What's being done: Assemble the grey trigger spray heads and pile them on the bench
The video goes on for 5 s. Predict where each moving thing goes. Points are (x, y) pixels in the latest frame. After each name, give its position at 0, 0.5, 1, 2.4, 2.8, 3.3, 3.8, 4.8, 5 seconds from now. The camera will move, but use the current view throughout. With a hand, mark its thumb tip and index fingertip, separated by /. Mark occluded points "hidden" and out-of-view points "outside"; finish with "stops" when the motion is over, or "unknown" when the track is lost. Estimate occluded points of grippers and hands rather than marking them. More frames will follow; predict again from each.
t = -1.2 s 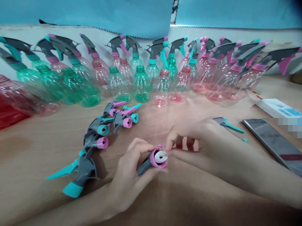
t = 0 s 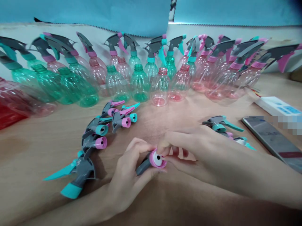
grey spray head with pink collar: (152, 160) (151, 160) (150, 164) (152, 163) (168, 160) (234, 128) (237, 136) (234, 138) (234, 138)
grey spray head with pink collar: (121, 120) (121, 120) (121, 120) (121, 120) (121, 120) (121, 123) (128, 136) (150, 165) (148, 161)
left hand: (160, 166)/(157, 154) (161, 165)/(159, 152) (163, 170)/(161, 159) (160, 167)/(148, 158) (168, 175)/(165, 155) (127, 130)/(129, 115) (135, 137)/(133, 129) (160, 158)/(156, 148) (157, 156)/(152, 145)
right hand: (169, 160)/(167, 164) (170, 159)/(168, 158) (173, 159)/(150, 142) (163, 181)/(170, 167) (178, 172)/(177, 165) (245, 132)/(235, 129) (218, 142)/(214, 134) (177, 173)/(172, 176) (170, 167)/(167, 175)

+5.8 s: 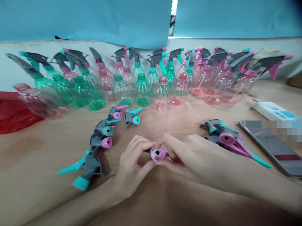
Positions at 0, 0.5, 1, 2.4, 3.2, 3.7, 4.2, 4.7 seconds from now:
grey spray head with pink collar: (156, 153) (159, 156) (157, 153) (156, 153) (157, 156) (157, 158) (156, 160) (157, 157)
left hand: (159, 156)/(159, 150) (159, 159)/(160, 158) (158, 156)/(160, 151) (165, 162)/(162, 150) (164, 166)/(165, 144) (164, 168)/(167, 150) (163, 171)/(166, 148) (160, 167)/(164, 143)
right hand: (163, 159)/(169, 159) (169, 164)/(174, 165) (166, 162)/(169, 162) (168, 154)/(166, 163) (175, 157)/(162, 159) (168, 162)/(160, 165) (171, 163)/(160, 165) (167, 161)/(171, 173)

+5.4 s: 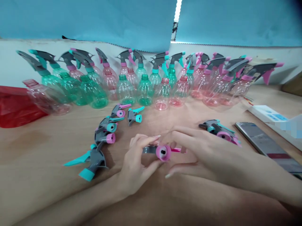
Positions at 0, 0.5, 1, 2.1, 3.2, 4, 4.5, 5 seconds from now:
grey spray head with pink collar: (159, 152) (163, 149) hidden (192, 123) (194, 122) stops
grey spray head with teal collar: (134, 116) (134, 116) (134, 116) (136, 116) (160, 144) (161, 146) (162, 146) (165, 150)
left hand: (164, 158)/(160, 139) (168, 158)/(158, 135) (158, 149)/(156, 133) (136, 122)/(143, 117) (166, 150)/(164, 143) (164, 155)/(165, 145) (166, 155)/(166, 149) (171, 158)/(170, 152)
right hand: (171, 171)/(166, 155) (167, 156)/(166, 148) unknown

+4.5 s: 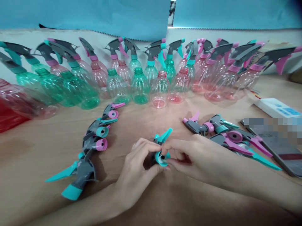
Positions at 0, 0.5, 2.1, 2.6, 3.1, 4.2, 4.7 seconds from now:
grey spray head with teal collar: (159, 155) (164, 158) (162, 157) (160, 157) (159, 158) (169, 156) (234, 128)
left hand: (165, 164)/(165, 157) (171, 168)/(169, 161) (172, 172)/(168, 153) (171, 171)/(167, 154) (170, 168)/(166, 160) (175, 167)/(177, 151) (240, 134)/(232, 123)
right hand: (172, 160)/(177, 167) (170, 160)/(172, 165) (179, 162)/(186, 173) (175, 160)/(174, 169) (179, 162)/(175, 168) (199, 146)/(196, 150) (247, 109)/(232, 113)

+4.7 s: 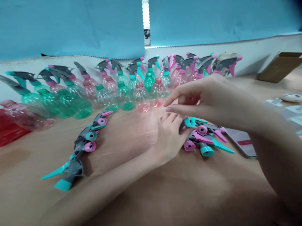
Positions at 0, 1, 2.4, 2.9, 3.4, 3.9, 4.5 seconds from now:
grey spray head with pink collar: (101, 119) (95, 123) (127, 162) (125, 156) (122, 157) (123, 156) (125, 157)
left hand: (195, 128)/(190, 120) (92, 122)/(99, 121) (137, 165)/(135, 157) (130, 162)/(133, 147) (129, 164)/(130, 146) (130, 163)/(132, 148) (130, 161)/(130, 151)
right hand: (170, 109)/(169, 112) (145, 150)/(146, 149) (140, 159)/(143, 157) (136, 155)/(138, 150) (132, 160)/(139, 144) (133, 163)/(138, 151) (135, 161)/(137, 151)

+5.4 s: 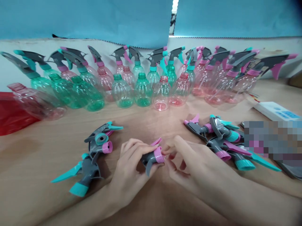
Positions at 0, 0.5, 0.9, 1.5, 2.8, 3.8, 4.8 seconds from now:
grey spray head with pink collar: (154, 157) (153, 157) (152, 160) (157, 165) (157, 165) (152, 158) (152, 155)
left hand: (159, 161)/(158, 153) (158, 163)/(159, 152) (158, 163)/(158, 156) (163, 171)/(162, 162) (159, 166)/(160, 162) (159, 161)/(159, 148) (156, 159)/(161, 146)
right hand: (174, 159)/(167, 157) (167, 160)/(169, 156) (159, 164)/(171, 153) (168, 170)/(172, 160) (177, 166)/(170, 169) (168, 153)/(165, 156) (167, 155)/(161, 162)

